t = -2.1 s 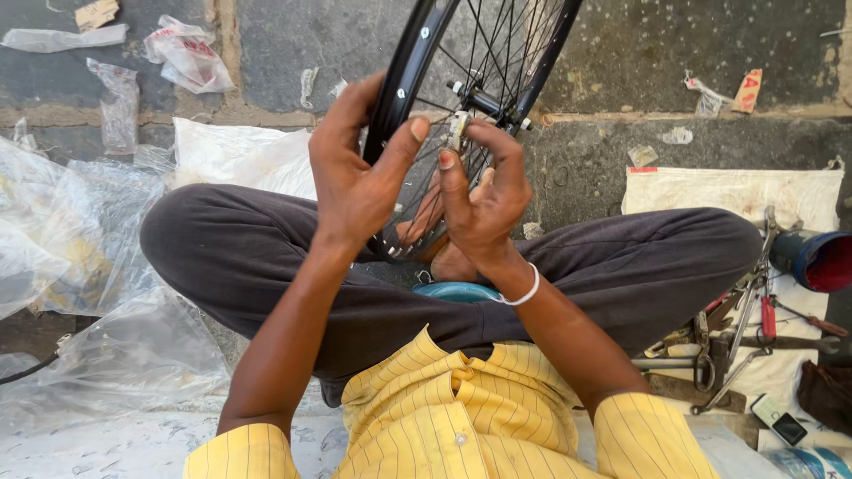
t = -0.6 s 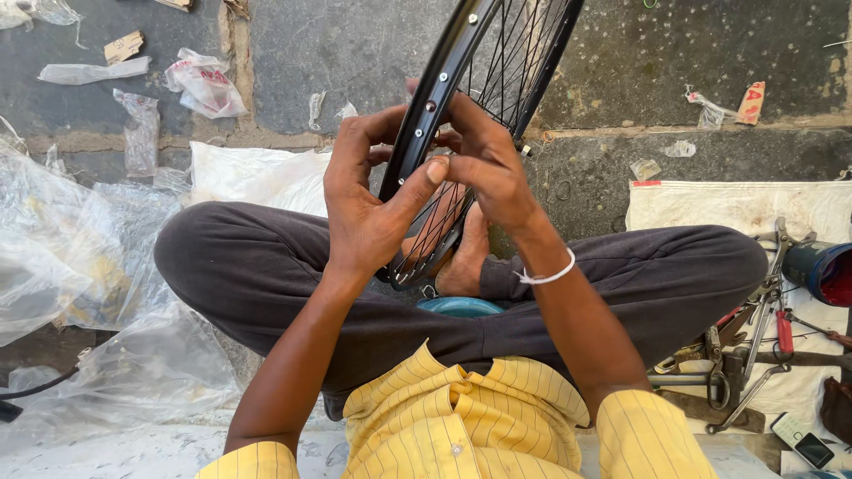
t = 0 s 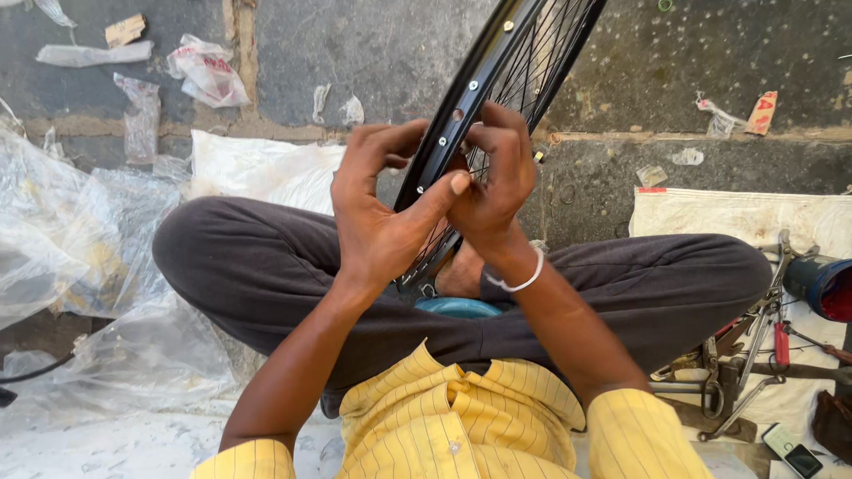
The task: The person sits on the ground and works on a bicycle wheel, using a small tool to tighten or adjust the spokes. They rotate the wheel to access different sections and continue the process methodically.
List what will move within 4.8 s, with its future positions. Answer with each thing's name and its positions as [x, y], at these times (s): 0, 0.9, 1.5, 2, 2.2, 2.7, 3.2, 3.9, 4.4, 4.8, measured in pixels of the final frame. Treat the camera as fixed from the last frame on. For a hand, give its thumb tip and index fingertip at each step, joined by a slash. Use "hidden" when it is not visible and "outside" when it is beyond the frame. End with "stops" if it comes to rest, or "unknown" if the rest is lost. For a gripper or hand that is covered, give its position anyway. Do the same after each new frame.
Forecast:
black spoked bicycle wheel: [486, 113] [484, 115] [483, 109] [509, 130] [516, 132] [519, 134] [513, 140] [465, 133] [473, 132] [472, 146]
left hand: [459, 179]/[424, 124] [458, 185]/[423, 119] [468, 198]/[439, 150] [453, 202]/[417, 128] [446, 191]/[418, 132] [446, 199]/[423, 154] [455, 205]/[443, 150] [439, 233]/[409, 184] [445, 227]/[421, 190] [449, 242]/[435, 188]
right hand: [441, 143]/[471, 134] [466, 143]/[474, 122] [459, 184]/[445, 133] [454, 165]/[460, 133] [441, 174]/[444, 134] [439, 187]/[426, 126] [440, 197]/[461, 167] [448, 227]/[432, 162] [452, 209]/[448, 182] [442, 223]/[449, 192]

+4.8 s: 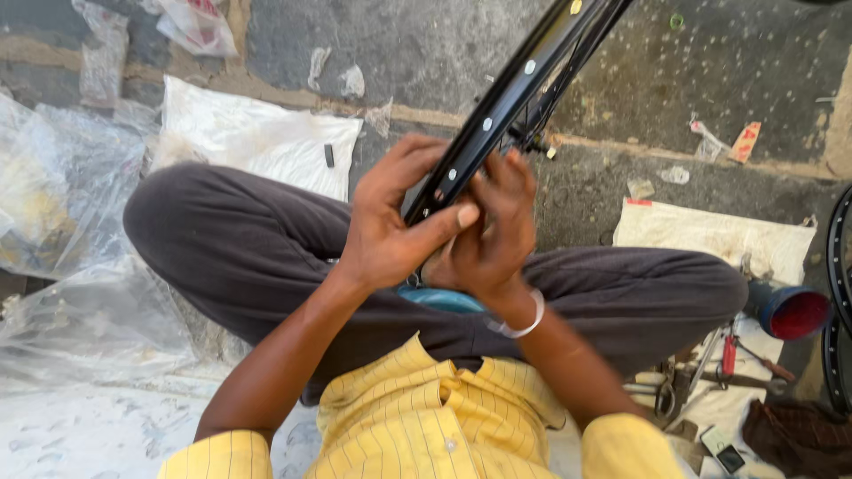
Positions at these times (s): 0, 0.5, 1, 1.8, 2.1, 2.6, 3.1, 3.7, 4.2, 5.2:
black spoked bicycle wheel: [509, 117] [506, 115] [524, 112] [549, 116] [541, 122] [557, 149] [546, 200] [521, 171] [510, 167] [494, 167]
small round metal spoke wrench: hidden [462, 164] [473, 135] hidden hidden hidden [626, 119] [588, 131] [558, 170] [578, 160]
left hand: [469, 215]/[461, 157] [456, 197]/[424, 132] [463, 189]/[435, 126] [494, 213]/[476, 166] [498, 201]/[486, 135] [506, 213]/[491, 136] [486, 228]/[511, 184] [482, 126]/[480, 136] [474, 131]/[470, 148] [466, 130]/[459, 149]
right hand: [464, 195]/[477, 163] [448, 162]/[473, 148] [479, 148]/[492, 126] [496, 174]/[509, 142] [507, 153]/[496, 147] [517, 168]/[499, 151] [633, 121]/[621, 119] [603, 125]/[587, 123] [570, 160]/[554, 178] [599, 140]/[582, 161]

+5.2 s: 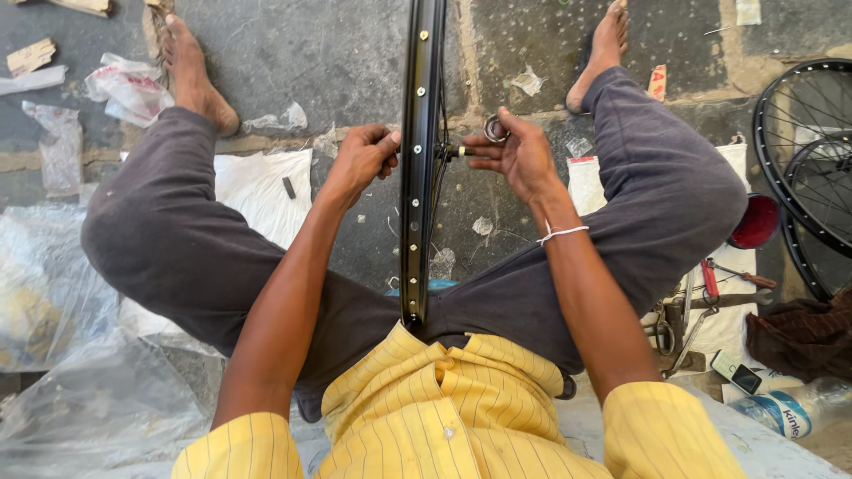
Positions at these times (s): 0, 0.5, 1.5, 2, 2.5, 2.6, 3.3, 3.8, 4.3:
black spoked bicycle wheel: [426, 152] [441, 149] [455, 127] [450, 126] [445, 133] [443, 128] outside outside outside
black spoked bicycle wheel: outside outside outside outside outside outside outside outside [569, 10]
small round metal spoke wrench: [495, 129] [496, 109] [497, 98] [498, 92] [490, 100] [489, 103] [664, 122] [614, 178] [583, 212]
left hand: [397, 134]/[397, 153] [414, 179]/[409, 128] [402, 104]/[399, 142] [402, 111]/[399, 147] [397, 105]/[400, 150] [377, 82]/[378, 113] outside outside unknown
right hand: [506, 107]/[499, 130] [518, 97]/[497, 115] [519, 65]/[494, 77] [521, 64]/[499, 87] [512, 77]/[494, 96] [514, 87]/[497, 100] [712, 130]/[669, 134] outside/[639, 15] [632, 55]/[612, 59]

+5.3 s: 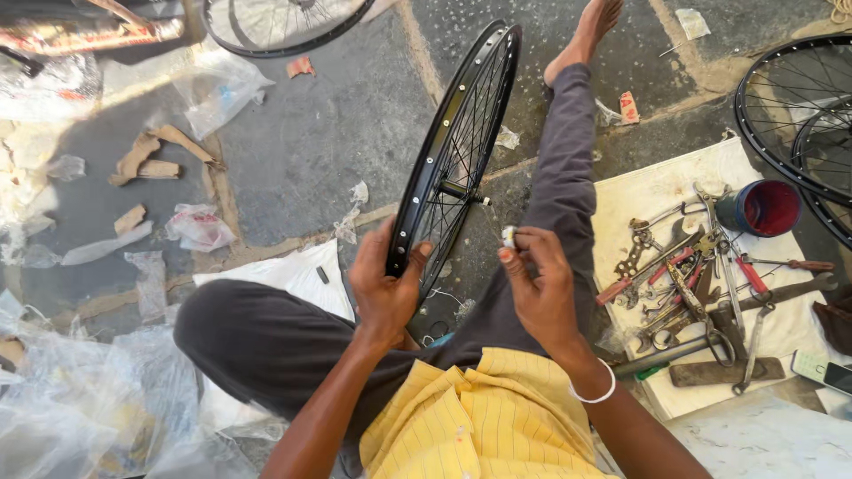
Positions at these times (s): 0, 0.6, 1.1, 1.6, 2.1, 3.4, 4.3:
black spoked bicycle wheel: [455, 180] [444, 225] [392, 270] [394, 279] [393, 289] [359, 258] [361, 261]
small round metal spoke wrench: [509, 238] [401, 279] [306, 383] [305, 412] [304, 421] [260, 397] [266, 410]
left hand: [424, 240]/[396, 211] [346, 303]/[334, 260] [267, 396]/[272, 358] [268, 442]/[271, 392] [265, 443]/[265, 399] [216, 441]/[255, 428] [215, 432]/[230, 407]
right hand: [501, 250]/[511, 239] [395, 305]/[409, 267] [318, 398]/[315, 363] [320, 446]/[307, 406] [303, 435]/[295, 396] [268, 435]/[252, 388] [287, 432]/[272, 402]

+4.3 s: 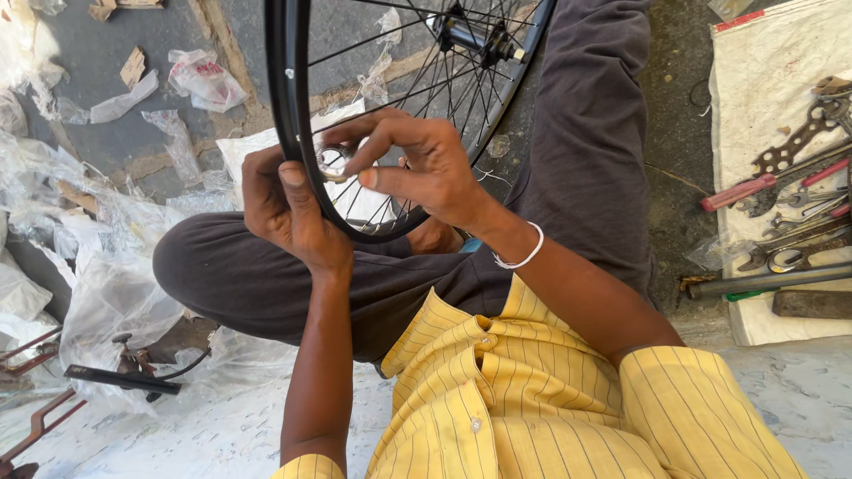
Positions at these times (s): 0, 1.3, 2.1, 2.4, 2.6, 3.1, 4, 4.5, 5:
black spoked bicycle wheel: [446, 47] [434, 76] [415, 83] [420, 82] [432, 77] [434, 86] [423, 82] [434, 86] [435, 82]
small round metal spoke wrench: [334, 162] [367, 209] [370, 180] [349, 215] [361, 207] [359, 212] [365, 189] [323, 182] [327, 184]
left hand: [288, 166]/[305, 159] [328, 195]/[316, 160] [318, 219]/[307, 189] [317, 219]/[319, 192] [318, 216]/[296, 178] [315, 216]/[314, 193] [285, 195]/[270, 157] [283, 197]/[284, 165] [286, 196]/[273, 158]
right hand: [354, 190]/[339, 156] [369, 227]/[369, 201] [371, 209]/[365, 174] [365, 231]/[346, 200] [369, 225]/[346, 170] [360, 230]/[363, 192] [352, 219]/[368, 190] [345, 210]/[318, 168] [336, 195]/[338, 164]

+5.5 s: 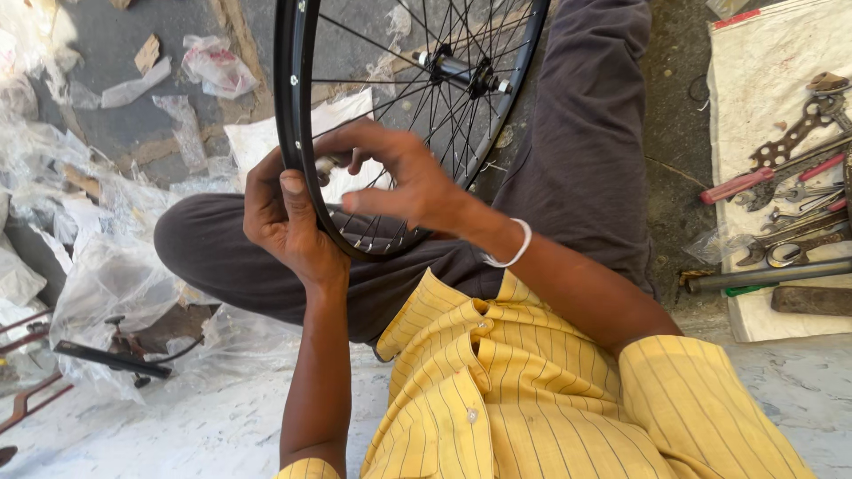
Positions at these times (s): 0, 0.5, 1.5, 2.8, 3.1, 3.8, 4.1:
black spoked bicycle wheel: [439, 75] [433, 87] [444, 75] [420, 61] [398, 34] [407, 51] [411, 51]
small round metal spoke wrench: [325, 170] [336, 168] [352, 176] [378, 136] [341, 126] [329, 133] [313, 162]
left hand: [291, 178]/[295, 153] [286, 152]/[314, 169] [308, 179]/[323, 173] [271, 135]/[326, 156] [279, 160]/[323, 171] [277, 151]/[314, 160] [275, 175]/[287, 170]
right hand: [343, 201]/[326, 154] [344, 192]/[344, 165] [349, 189]/[349, 149] [365, 162]/[384, 139] [340, 161]/[336, 119] [326, 159]/[324, 122] [331, 195]/[303, 140]

